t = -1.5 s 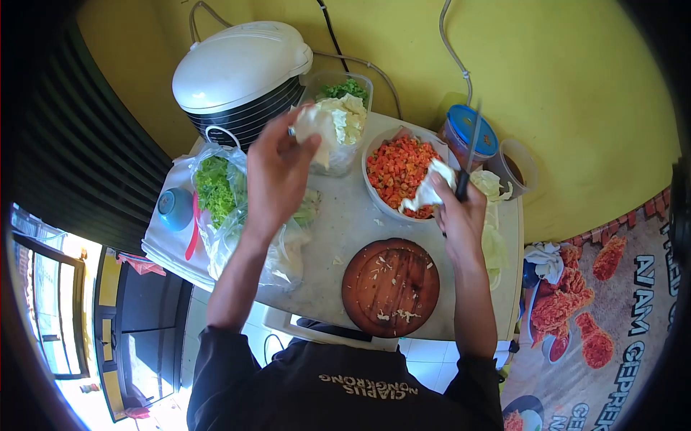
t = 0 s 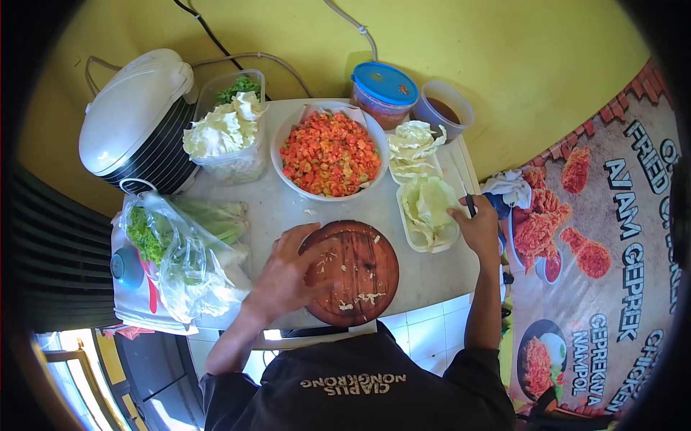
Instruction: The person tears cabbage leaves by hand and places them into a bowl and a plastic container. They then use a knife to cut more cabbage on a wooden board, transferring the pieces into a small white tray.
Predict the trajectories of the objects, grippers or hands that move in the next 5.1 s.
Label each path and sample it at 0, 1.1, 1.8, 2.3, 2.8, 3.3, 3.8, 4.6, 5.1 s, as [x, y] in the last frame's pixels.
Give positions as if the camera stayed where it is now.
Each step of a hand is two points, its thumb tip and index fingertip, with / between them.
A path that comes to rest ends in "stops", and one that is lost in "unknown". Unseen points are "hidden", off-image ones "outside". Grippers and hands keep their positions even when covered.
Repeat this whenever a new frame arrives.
black-handled kitchen knife: [464, 190] [393, 199] [362, 268] [362, 272] [398, 299] [364, 288] [330, 268] [335, 272] [361, 288]
pale green cabbage leaf: [434, 205] [340, 238] [355, 256] [358, 256] [358, 262] [346, 262] [336, 259] [343, 266] [340, 265]
left hand: [331, 278]/[328, 244] [309, 259]/[313, 228] [344, 283]/[343, 268] [343, 278]/[346, 268] [338, 271]/[339, 263] [322, 285]/[316, 270] [321, 278]/[316, 270] [324, 282]/[322, 277] [314, 274]/[310, 270]
right hand: [454, 210]/[464, 204] [374, 227]/[375, 216] [379, 300]/[380, 270] [389, 314]/[374, 277] [434, 333]/[417, 306] [390, 322]/[375, 294] [365, 302]/[337, 267] [374, 312]/[344, 275] [399, 329]/[371, 297]

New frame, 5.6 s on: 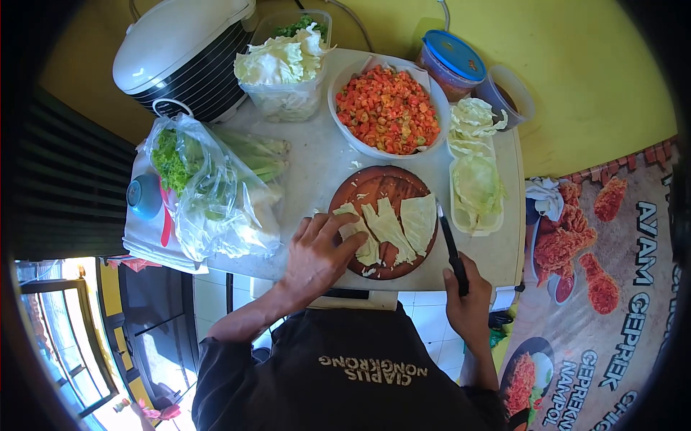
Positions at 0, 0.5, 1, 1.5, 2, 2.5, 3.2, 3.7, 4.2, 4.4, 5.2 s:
black-handled kitchen knife: [450, 244] [437, 198] [399, 198] [376, 197] [330, 15] [281, 28] outside [499, 156] [502, 161] [532, 164] [449, 181]
pale green cabbage leaf: [387, 228] [388, 230] [371, 232] [364, 232] [316, 82] [272, 61] [277, 56] stops
large pale green cabbage leaf: [477, 186] [477, 186] [477, 186] [477, 186] [477, 186] [477, 186] [477, 186] [477, 186] [475, 185] [483, 178] [385, 204]
left hand: [351, 246]/[361, 236] [317, 222]/[319, 211] [344, 242]/[347, 218] [331, 238]/[346, 204] [332, 220]/[330, 202] [335, 219]/[334, 207] [336, 219]/[333, 213] [340, 216]/[336, 216] [339, 217]/[334, 216] [339, 218]/[336, 217] [337, 231]/[366, 203]
right hand: [445, 274]/[454, 251] [430, 231]/[439, 227] [385, 232]/[395, 220] [370, 234]/[374, 222] [320, 79]/[343, 74] [290, 59]/[298, 39] [338, 11]/[337, 13] [491, 164]/[494, 158] [496, 180]/[508, 176] [509, 178]/[516, 179] [425, 199]/[419, 183]

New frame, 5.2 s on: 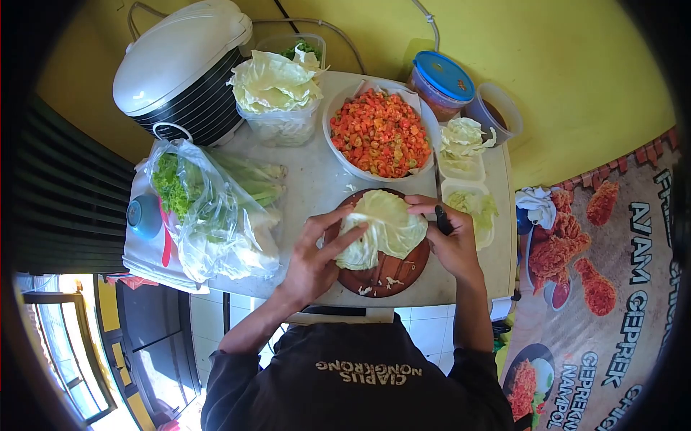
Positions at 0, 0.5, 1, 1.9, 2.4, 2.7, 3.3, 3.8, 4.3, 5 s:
black-handled kitchen knife: [439, 203] [404, 237] [383, 232] [418, 277] [408, 243] [406, 244] [377, 237] [367, 239] [395, 277] [374, 230]
large pale green cabbage leaf: [379, 226] [386, 241] [387, 238] [378, 244] [362, 235] [372, 227] [381, 228] [379, 228] [380, 222] [371, 228]
left hand: [334, 253]/[362, 227] [371, 249]/[369, 234] [372, 247]/[375, 242] [339, 291]/[361, 263] [343, 232]/[333, 220] [356, 231]/[346, 193] [350, 231]/[344, 217] [353, 228]/[344, 221] [346, 226]/[339, 221] [343, 268]/[346, 250]
right hand: [418, 221]/[411, 205] [407, 274]/[413, 245] [400, 283]/[391, 237] [434, 317]/[431, 286] [419, 284]/[419, 250] [418, 291]/[420, 256] [391, 288]/[388, 247] [385, 286]/[378, 241] [423, 328]/[410, 287] [396, 275]/[386, 236]

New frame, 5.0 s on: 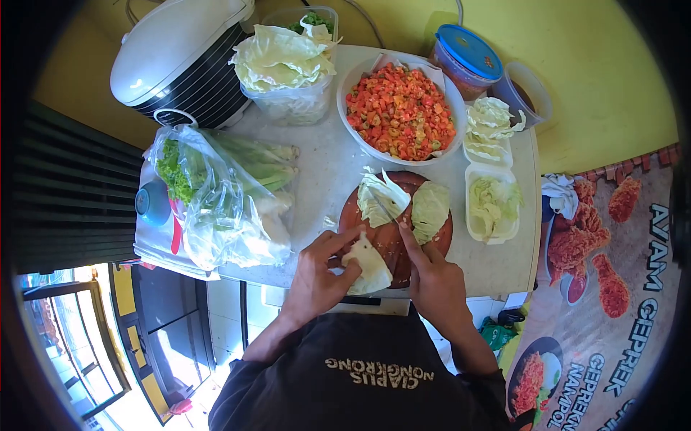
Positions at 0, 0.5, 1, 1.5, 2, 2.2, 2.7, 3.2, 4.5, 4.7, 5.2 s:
black-handled kitchen knife: [392, 218] [376, 241] [382, 252] [428, 273] [432, 250] [441, 236] [452, 219] [467, 228] [470, 259] [545, 212] [488, 210]
large pale green cabbage leaf: [389, 215] [398, 209] [399, 207] [401, 205] [401, 205] [401, 205] [401, 205] [408, 203] [288, 50] [290, 45] [287, 50]
small cabbage stem scrap: hidden hidden [364, 244] [272, 247] hidden hidden hidden hidden hidden hidden hidden
left hand: [357, 258]/[361, 239] [364, 239]/[351, 245] [366, 241]/[351, 248] [266, 256]/[257, 257] [195, 244]/[195, 244] [231, 256]/[233, 247] [327, 248]/[314, 216] [383, 218]/[375, 203] [302, 72]/[295, 47] [303, 62]/[288, 36] [392, 236]/[400, 206]
right hand: [414, 266]/[405, 225] [404, 296]/[392, 254] [412, 305]/[392, 259] [445, 300]/[445, 272] [444, 281]/[440, 259] [445, 269]/[447, 247] [441, 237]/[450, 220] [448, 233]/[458, 210] [447, 243]/[456, 210] [520, 214]/[516, 201] [480, 228]/[492, 219]

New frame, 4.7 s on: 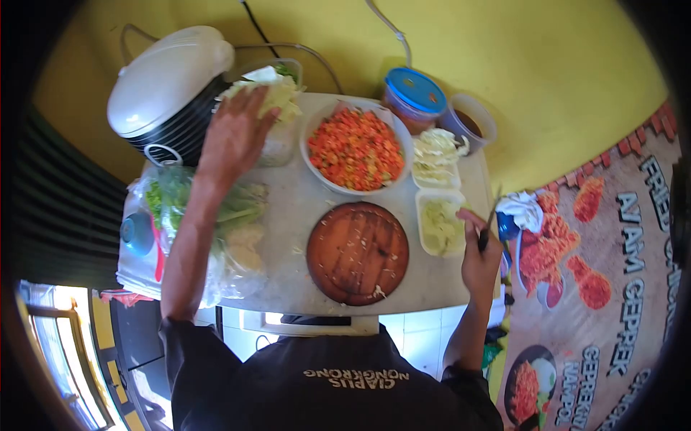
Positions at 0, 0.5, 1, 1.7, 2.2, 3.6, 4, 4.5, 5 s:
black-handled kitchen knife: [490, 218] [440, 227] [464, 224] [519, 197] [439, 204] [486, 219] [443, 148] [438, 137] [447, 129]
thin green cabbage scrap: [444, 221] [451, 215] [450, 212] [473, 204] [390, 235] hidden hidden hidden hidden
left hand: [272, 111]/[261, 88] [349, 251]/[353, 224] [347, 262]/[353, 243] [351, 265]/[356, 243] [376, 246]/[379, 230] [193, 281]/[191, 264] [187, 259]/[183, 247] [341, 256]/[342, 249] [340, 253]/[340, 245]
right hand: [466, 223]/[462, 214] [434, 243]/[445, 235] [467, 224]/[469, 231] [490, 203]/[491, 199] [413, 229]/[404, 217] [479, 221]/[482, 216] [458, 164]/[454, 144] [440, 150]/[450, 145] [447, 147]/[452, 143]

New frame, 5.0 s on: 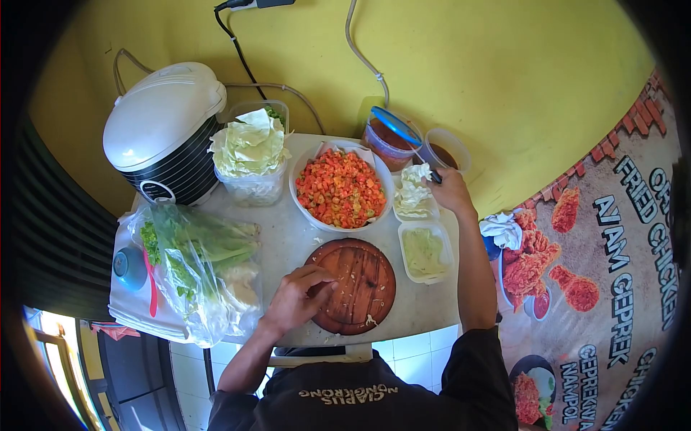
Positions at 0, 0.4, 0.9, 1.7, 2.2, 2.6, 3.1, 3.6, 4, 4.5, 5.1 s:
black-handled kitchen knife: [424, 164] [406, 199] [391, 258] [352, 290] [358, 299] [408, 305] [356, 277] [332, 295] [395, 272] [410, 277] [418, 273]
curled white cabbage piece: [415, 178] [399, 232] [345, 276] [350, 280] [351, 277] [348, 280] [347, 279] [329, 286] [339, 283] [245, 122] [251, 136]
left hand: [332, 286]/[332, 279] [345, 287]/[342, 259] [336, 295]/[340, 274] [344, 303]/[342, 292] [342, 299]/[340, 289] [337, 311]/[333, 287] [328, 287]/[330, 276] [330, 301]/[315, 264] [327, 295]/[330, 279] [231, 125]/[228, 113] [227, 147]/[232, 133]
right hand: [425, 181]/[429, 176] [399, 238]/[401, 233] [373, 274]/[372, 261] [362, 321]/[363, 296] [372, 325]/[371, 304] [402, 325]/[402, 309] [379, 290]/[368, 272] [347, 300]/[338, 288] [374, 282]/[371, 266] [389, 288]/[381, 279] [392, 284]/[384, 278]

